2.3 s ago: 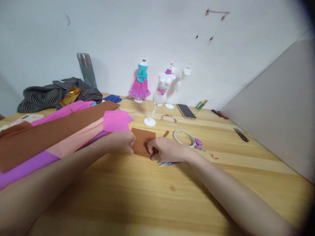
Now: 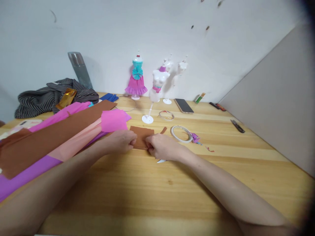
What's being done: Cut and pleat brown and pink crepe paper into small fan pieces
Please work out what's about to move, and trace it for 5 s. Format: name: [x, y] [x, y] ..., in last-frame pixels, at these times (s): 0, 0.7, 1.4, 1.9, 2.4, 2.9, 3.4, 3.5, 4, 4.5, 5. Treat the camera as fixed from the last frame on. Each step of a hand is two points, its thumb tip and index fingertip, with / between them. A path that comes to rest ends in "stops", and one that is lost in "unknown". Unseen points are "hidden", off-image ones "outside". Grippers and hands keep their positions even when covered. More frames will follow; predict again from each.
left hand: [129, 145]/[131, 147] [130, 145]/[133, 146] [131, 146]/[131, 146] [132, 139]/[131, 143] [129, 142]/[131, 144] [129, 141]/[131, 142] [128, 141]/[129, 145] [132, 144]/[130, 146] [136, 146]/[135, 148] stops

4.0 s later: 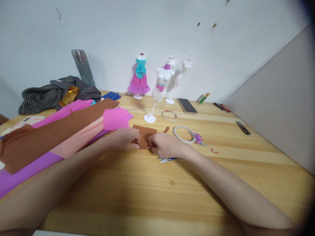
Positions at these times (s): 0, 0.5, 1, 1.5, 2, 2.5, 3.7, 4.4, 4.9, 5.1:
left hand: [138, 145]/[137, 147] [138, 144]/[136, 147] [137, 144]/[138, 146] [135, 144]/[135, 146] [133, 145]/[134, 145] [132, 143]/[133, 144] [130, 140]/[132, 141] stops
right hand: [156, 148]/[154, 150] [156, 149]/[154, 151] [156, 149]/[154, 151] [155, 148]/[154, 151] [156, 147]/[155, 150] [155, 147]/[155, 150] [157, 146]/[155, 147] [157, 144]/[155, 145] [154, 146]/[152, 144] [154, 148]/[153, 147]

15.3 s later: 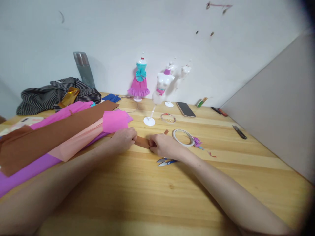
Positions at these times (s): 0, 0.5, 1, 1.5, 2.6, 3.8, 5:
left hand: [131, 139]/[133, 141] [132, 138]/[133, 141] [133, 138]/[134, 141] [128, 129]/[129, 132] [141, 141]/[138, 144] [139, 141]/[137, 142] [132, 139]/[132, 141]

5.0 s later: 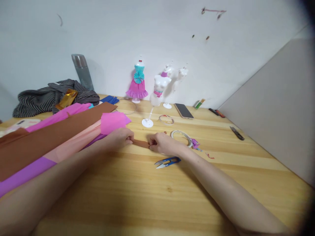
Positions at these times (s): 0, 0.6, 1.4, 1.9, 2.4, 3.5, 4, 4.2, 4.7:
small brown crepe paper piece: [141, 144] [141, 143] [141, 143] [141, 144] [142, 137] [145, 139] [145, 140] [146, 136] [147, 128]
left hand: [129, 141]/[130, 143] [129, 139]/[129, 141] [129, 139]/[131, 140] [130, 138]/[130, 140] [130, 132]/[134, 133] unknown
right hand: [153, 147]/[153, 148] [153, 147]/[153, 148] [153, 147]/[152, 145] [153, 146]/[153, 148] [153, 140]/[153, 142] [142, 144]/[144, 141] [147, 137]/[150, 140] [151, 132]/[155, 136] [158, 124]/[163, 127]

